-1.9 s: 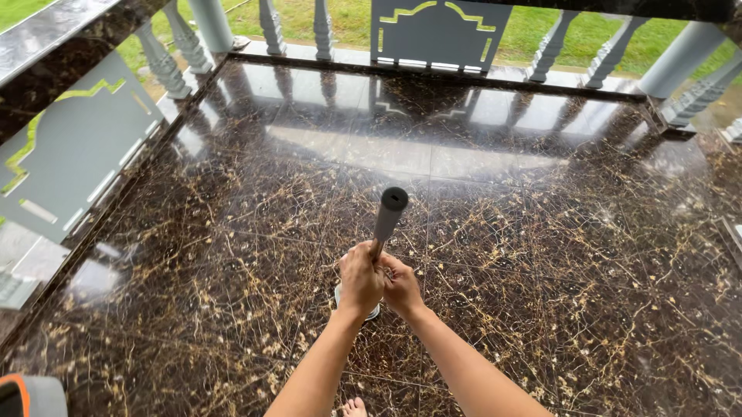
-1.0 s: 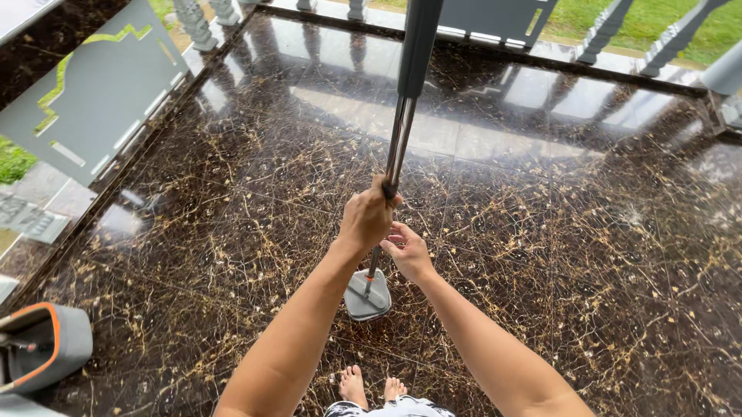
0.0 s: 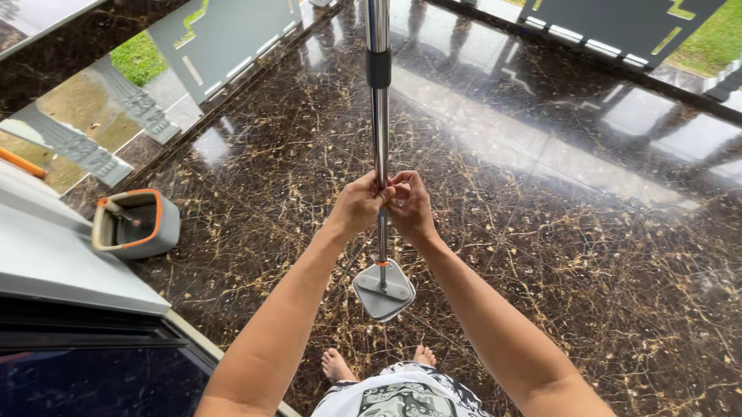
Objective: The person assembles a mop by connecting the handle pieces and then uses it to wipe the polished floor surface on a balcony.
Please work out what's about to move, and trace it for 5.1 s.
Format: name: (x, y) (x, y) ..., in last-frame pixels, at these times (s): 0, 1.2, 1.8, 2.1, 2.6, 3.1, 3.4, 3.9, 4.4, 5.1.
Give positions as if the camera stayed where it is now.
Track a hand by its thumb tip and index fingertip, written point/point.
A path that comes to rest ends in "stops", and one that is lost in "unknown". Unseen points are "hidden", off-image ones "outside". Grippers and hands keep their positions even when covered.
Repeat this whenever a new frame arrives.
grey flat mop with steel handle: (381, 168) (298, 131) (264, 106) (245, 91) (176, 99) (29, 133) outside (9, 167) outside outside
left hand: (391, 190)/(389, 188) (314, 140)/(310, 156) (274, 93)/(276, 132) (254, 74)/(255, 115) (174, 74)/(184, 114) (45, 112)/(53, 138) (4, 129)/(23, 158) (0, 137)/(24, 157) outside/(20, 183) outside
right hand: (381, 194)/(393, 183) (309, 211)/(307, 209) (292, 197)/(300, 197) (269, 185)/(264, 176) (217, 189)/(223, 187) (98, 193)/(97, 194) (74, 208)/(74, 209) (91, 223)/(90, 225) (77, 235)/(84, 238) outside

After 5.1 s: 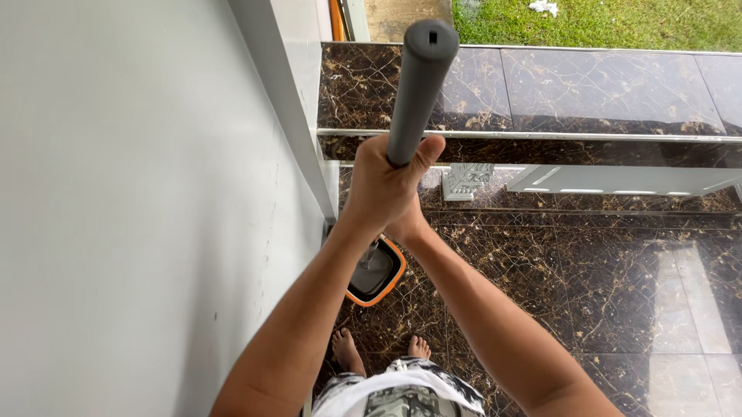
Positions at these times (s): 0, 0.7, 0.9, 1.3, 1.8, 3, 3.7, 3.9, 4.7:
grey flat mop with steel handle: (402, 148) (395, 196) (393, 166) (394, 219) (376, 239) (425, 184) (394, 175) (400, 155) (408, 230)
left hand: (438, 143)/(419, 173) (421, 191)/(412, 198) (414, 189)/(404, 185) (413, 222)/(405, 232) (386, 231)/(377, 237) (433, 172)/(430, 189) (417, 176)/(402, 186) (427, 155)/(403, 173) (419, 219)/(417, 227)
right hand: (358, 190)/(363, 185) (363, 220)/(369, 217) (358, 220)/(373, 192) (360, 242)/(364, 240) (359, 260)/(359, 251) (391, 203)/(395, 203) (366, 205)/(371, 209) (366, 188)/(371, 186) (385, 243)/(387, 239)

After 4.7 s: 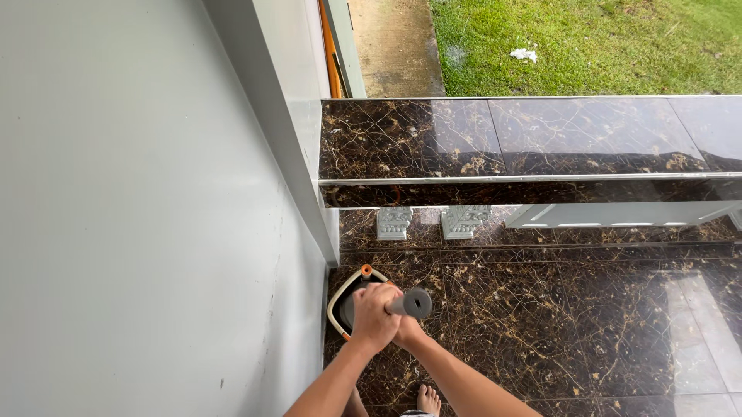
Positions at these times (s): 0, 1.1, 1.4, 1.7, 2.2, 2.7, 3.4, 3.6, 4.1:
grey flat mop with steel handle: (394, 306) (404, 278) (399, 301) (402, 251) (403, 269) (392, 279) (415, 256) (415, 259) (404, 301)
left hand: (403, 298)/(402, 306) (415, 282)/(407, 291) (406, 300)/(406, 302) (421, 260)/(403, 274) (420, 276)/(404, 292) (400, 275)/(398, 272) (438, 257)/(417, 278) (435, 256)/(416, 276) (419, 299)/(417, 294)
right hand: (371, 316)/(373, 312) (374, 303)/(384, 298) (377, 314)/(376, 308) (373, 281)/(376, 281) (368, 298)/(377, 292) (373, 290)/(372, 280) (377, 294)/(387, 290) (384, 281)/(391, 283) (382, 310)/(381, 306)

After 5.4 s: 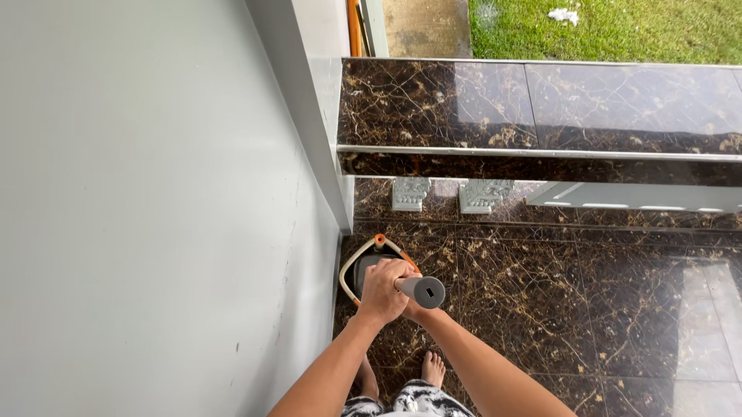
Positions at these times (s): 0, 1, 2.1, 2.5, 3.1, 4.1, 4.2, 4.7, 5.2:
grey flat mop with steel handle: (403, 285) (449, 227) (447, 179) (429, 212) (542, 308) outside outside outside outside
left hand: (414, 273)/(408, 282) (464, 239)/(443, 255) (477, 193)/(461, 183) (407, 270)/(408, 220) (527, 350)/(519, 332) outside outside outside outside
right hand: (381, 292)/(384, 285) (403, 254)/(412, 254) (406, 257)/(405, 252) (410, 254)/(406, 242) (520, 363)/(524, 323) (665, 415)/(678, 400) (668, 412)/(687, 398) (686, 368)/(695, 353) (713, 324)/(716, 316)

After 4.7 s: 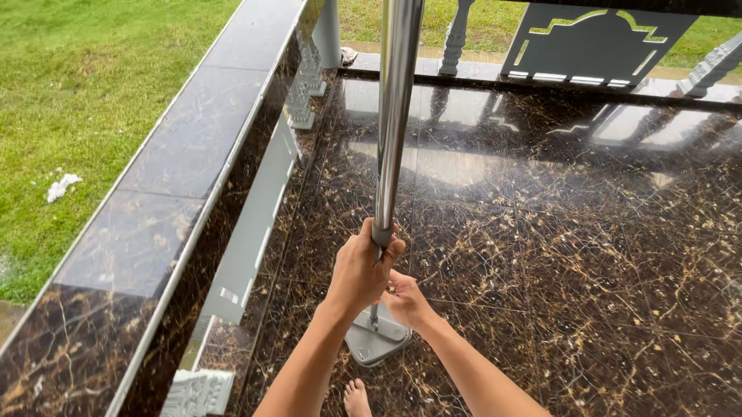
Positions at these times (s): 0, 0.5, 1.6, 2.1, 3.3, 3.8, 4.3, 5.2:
grey flat mop with steel handle: (384, 214) (357, 188) (332, 219) (314, 251) (374, 284) (362, 362) (311, 359) (305, 261)
left hand: (400, 240)/(387, 232) (359, 211)/(353, 209) (334, 207)/(332, 206) (345, 304)/(328, 311) (407, 358)/(397, 360) outside outside (321, 317)/(308, 331)
right hand: (375, 288)/(365, 277) (347, 251)/(343, 245) (330, 232)/(330, 235) (305, 282)/(317, 278) (365, 330)/(378, 324) (341, 402)/(365, 391) (304, 378)/(319, 394) (303, 307)/(313, 297)

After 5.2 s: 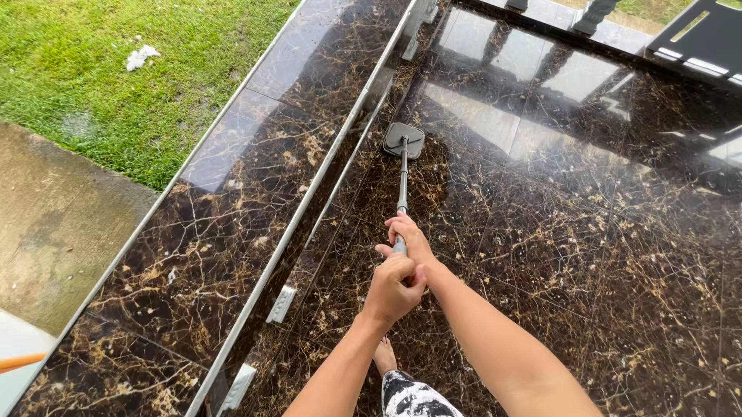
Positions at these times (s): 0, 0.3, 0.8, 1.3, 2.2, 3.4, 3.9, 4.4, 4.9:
grey flat mop with steel handle: (402, 203) (411, 239) (473, 368) (455, 311) (475, 246) (471, 310) (476, 248) (467, 300) outside
left hand: (424, 271)/(408, 283) (436, 317)/(421, 334) outside outside (500, 326)/(482, 337) (490, 415)/outside (497, 325)/(479, 337) (491, 394)/(472, 407) outside
right hand: (382, 249)/(396, 242) (390, 271)/(403, 275) (431, 367)/(447, 385) (416, 335)/(429, 345) (441, 293)/(458, 292) (436, 345)/(450, 358) (444, 299)/(458, 292) (431, 337)/(446, 345) outside

